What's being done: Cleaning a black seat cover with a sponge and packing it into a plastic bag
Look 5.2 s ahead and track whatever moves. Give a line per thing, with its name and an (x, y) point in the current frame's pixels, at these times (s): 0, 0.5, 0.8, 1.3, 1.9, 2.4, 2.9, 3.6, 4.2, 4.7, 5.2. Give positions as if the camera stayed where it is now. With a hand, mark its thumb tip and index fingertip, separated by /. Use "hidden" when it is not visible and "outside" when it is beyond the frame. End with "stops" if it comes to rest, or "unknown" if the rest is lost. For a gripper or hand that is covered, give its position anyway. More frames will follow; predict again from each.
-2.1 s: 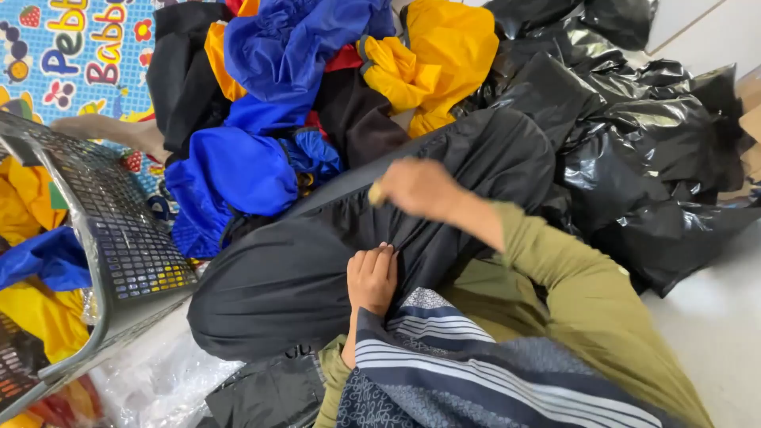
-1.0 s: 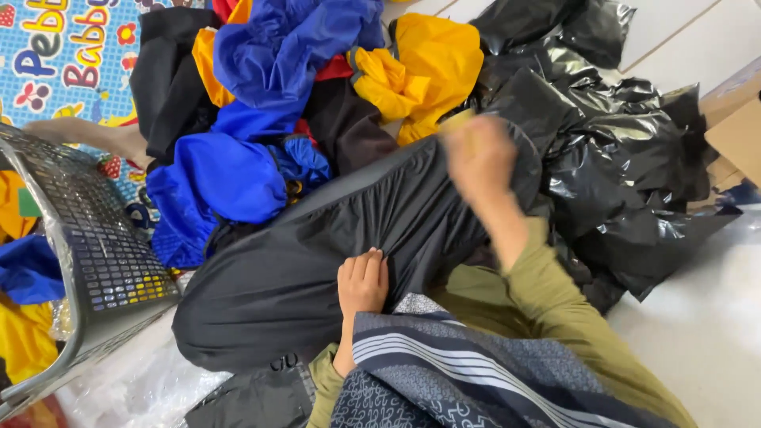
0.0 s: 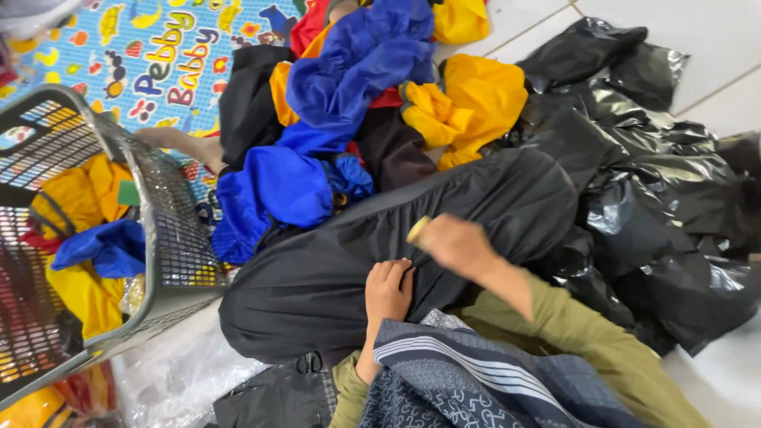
yellow sponge: (419, 229) (473, 204) (512, 187) (438, 268) (452, 271) (501, 205) (359, 254) hidden hidden hidden (401, 303)
black seat cover: (392, 247) (397, 247) (403, 246) (400, 244) (398, 245) (380, 256) (388, 261) (381, 259) (397, 250) stops
left hand: (411, 265)/(410, 267) (448, 315)/(421, 252) (429, 273)/(415, 278) (398, 244)/(391, 251) (404, 245)/(396, 251) (461, 309)/(449, 282) (354, 251)/(345, 232) (251, 254)/(260, 257) (201, 312)/(192, 309) (285, 282)/(275, 279) (408, 306)/(409, 293)
right hand: (423, 239)/(427, 237) (472, 219)/(483, 219) (515, 193)/(521, 198) (443, 274)/(444, 275) (457, 277)/(461, 281) (510, 200)/(520, 199) (387, 244)/(377, 240) (399, 259)/(401, 258) (408, 251)/(411, 250) (412, 247)/(416, 245) (410, 230)/(408, 225)

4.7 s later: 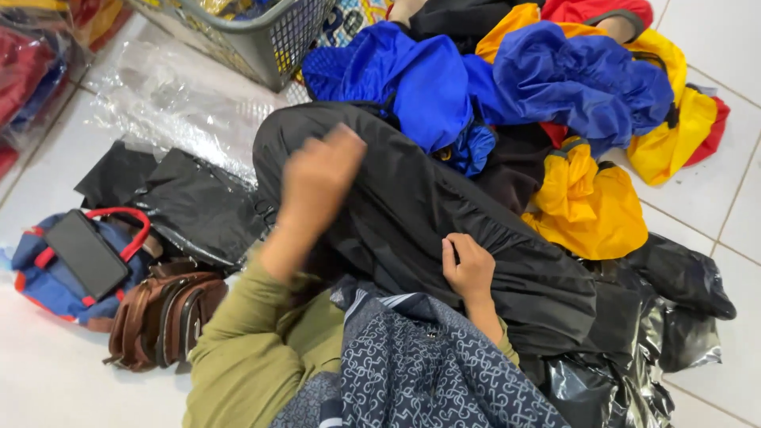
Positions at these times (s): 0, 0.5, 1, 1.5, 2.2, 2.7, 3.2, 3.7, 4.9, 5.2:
yellow sponge: hidden (418, 270) (252, 127) hidden hidden (417, 253) (334, 176) (280, 123) (433, 213) (309, 135)
black seat cover: (422, 226) (418, 221) (417, 219) (424, 223) (434, 225) (435, 220) (437, 219) (441, 228) (429, 229) (433, 229)
left hand: (354, 146)/(353, 136) (421, 279)/(434, 272) (253, 135)/(251, 127) (342, 181)/(339, 169) (323, 178)/(325, 181) (418, 259)/(417, 257) (340, 183)/(331, 174) (278, 122)/(277, 123) (431, 216)/(435, 206) (308, 132)/(295, 124)
right hand: (444, 240)/(446, 241) (449, 226)/(452, 221) (450, 214)/(455, 213) (448, 242)/(458, 249) (450, 235)/(457, 247) (448, 237)/(456, 249) stops

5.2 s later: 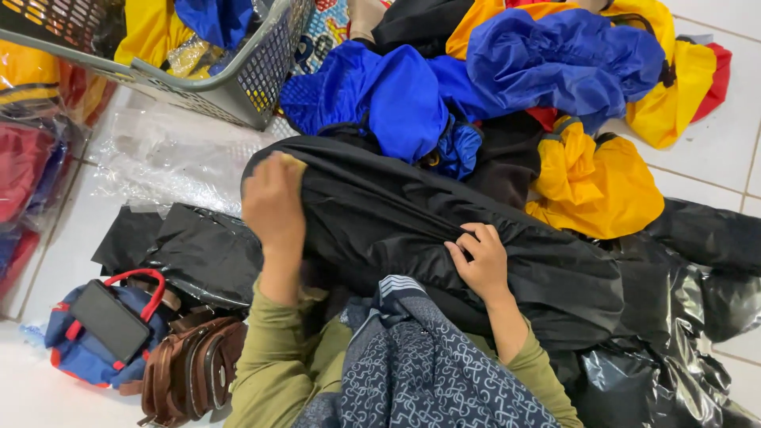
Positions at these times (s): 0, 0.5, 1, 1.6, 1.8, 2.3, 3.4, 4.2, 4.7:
yellow sponge: (293, 166) (436, 227) (267, 177) (383, 210) (305, 179) (336, 180) (252, 162) (358, 201) (547, 284)
black seat cover: (434, 234) (431, 228) (430, 227) (422, 228) (425, 231) (426, 231) (434, 234) (450, 239) (442, 243)
left hand: (291, 163)/(276, 159) (437, 232)/(438, 223) (277, 171)/(261, 163) (384, 205)/(376, 194) (303, 170)/(289, 164) (339, 186)/(334, 175) (256, 161)/(245, 167) (358, 194)/(347, 174) (399, 222)/(404, 208)
right hand: (448, 240)/(463, 255) (450, 242)/(465, 255) (450, 238)/(465, 254) (448, 241)/(464, 257) (448, 240)/(464, 256) (450, 239)/(465, 255) (447, 240)/(460, 252) (384, 223)/(386, 196) (549, 296)/(574, 270)

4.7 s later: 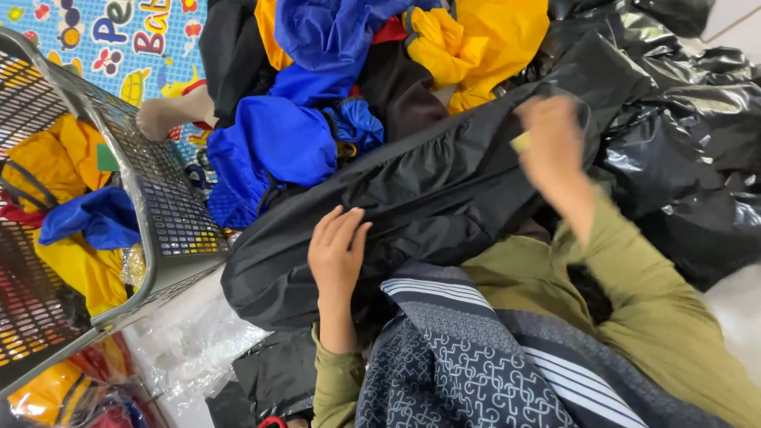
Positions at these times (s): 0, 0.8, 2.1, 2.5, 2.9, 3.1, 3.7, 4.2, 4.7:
yellow sponge: (522, 143) hidden hidden (539, 71) (456, 154) (560, 92) (482, 128) (364, 200) (494, 89)
black seat cover: (404, 208) (413, 205) (430, 192) (418, 197) (413, 201) (409, 203) (408, 204) (412, 190) (400, 202)
left hand: (369, 222)/(360, 211) (358, 210)/(341, 193) (366, 167)/(368, 161) (399, 177)/(387, 157) (369, 166)/(366, 150) (370, 168)/(364, 151) (366, 169)/(363, 153) (344, 171)/(353, 156) (354, 166)/(357, 157)
right hand: (534, 150)/(528, 113) (590, 97)/(578, 92) (390, 181)/(381, 178) (527, 93)/(538, 68) (466, 155)/(461, 150) (567, 99)/(570, 96) (492, 123)/(501, 134) (360, 198)/(370, 196) (496, 95)/(511, 95)

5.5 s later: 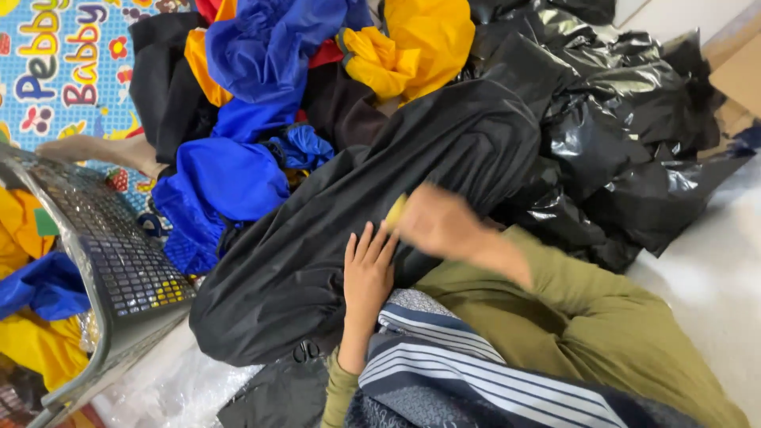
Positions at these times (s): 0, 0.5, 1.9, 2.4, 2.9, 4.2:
yellow sponge: (396, 213) (510, 119) (356, 214) (377, 132) (378, 116) (377, 219)
left hand: (395, 255)/(398, 232) (412, 284)/(406, 279) (402, 280)/(395, 288) (402, 280)/(396, 288) (403, 281)/(399, 288) (174, 352)/(213, 323)
right hand: (391, 221)/(405, 216) (515, 123)/(522, 135) (359, 217)/(367, 216) (381, 134)/(389, 136) (378, 117)/(386, 116) (378, 221)/(394, 220)

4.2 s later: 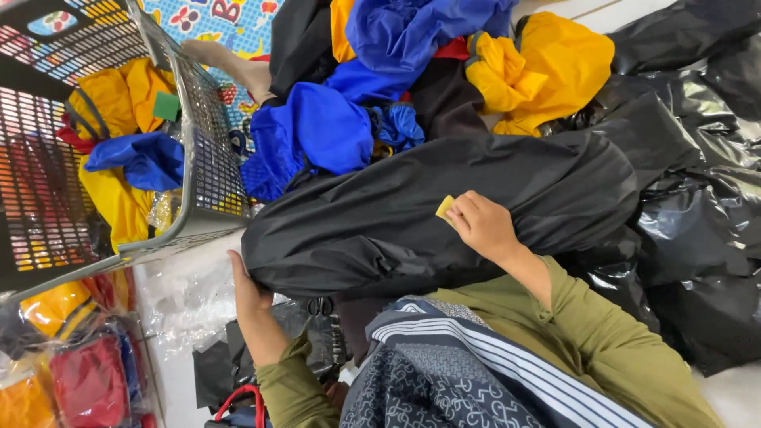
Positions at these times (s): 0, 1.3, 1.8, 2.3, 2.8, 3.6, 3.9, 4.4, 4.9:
yellow sponge: (447, 209) (442, 211) (588, 189) (720, 181) (702, 146) (525, 94) (593, 106) (694, 130) outside
black seat cover: (428, 214) (440, 197) (453, 217) (503, 217) (411, 214) (373, 198) (377, 190) (419, 130) (407, 149)
left hand: (226, 247)/(261, 238) (270, 177)/(262, 189) (310, 254)/(315, 227) (352, 274)/(348, 289) (233, 291)/(250, 276) (271, 274)/(265, 268) (211, 259)/(193, 254) (218, 256)/(221, 252) (129, 269)/(142, 312)
right hand: (447, 212)/(463, 218) (443, 215)/(449, 215) (570, 196)/(589, 171) (691, 173)/(706, 182) (671, 142)/(701, 117) (532, 108)/(526, 86) (613, 81)/(613, 109) (706, 146)/(719, 127) outside

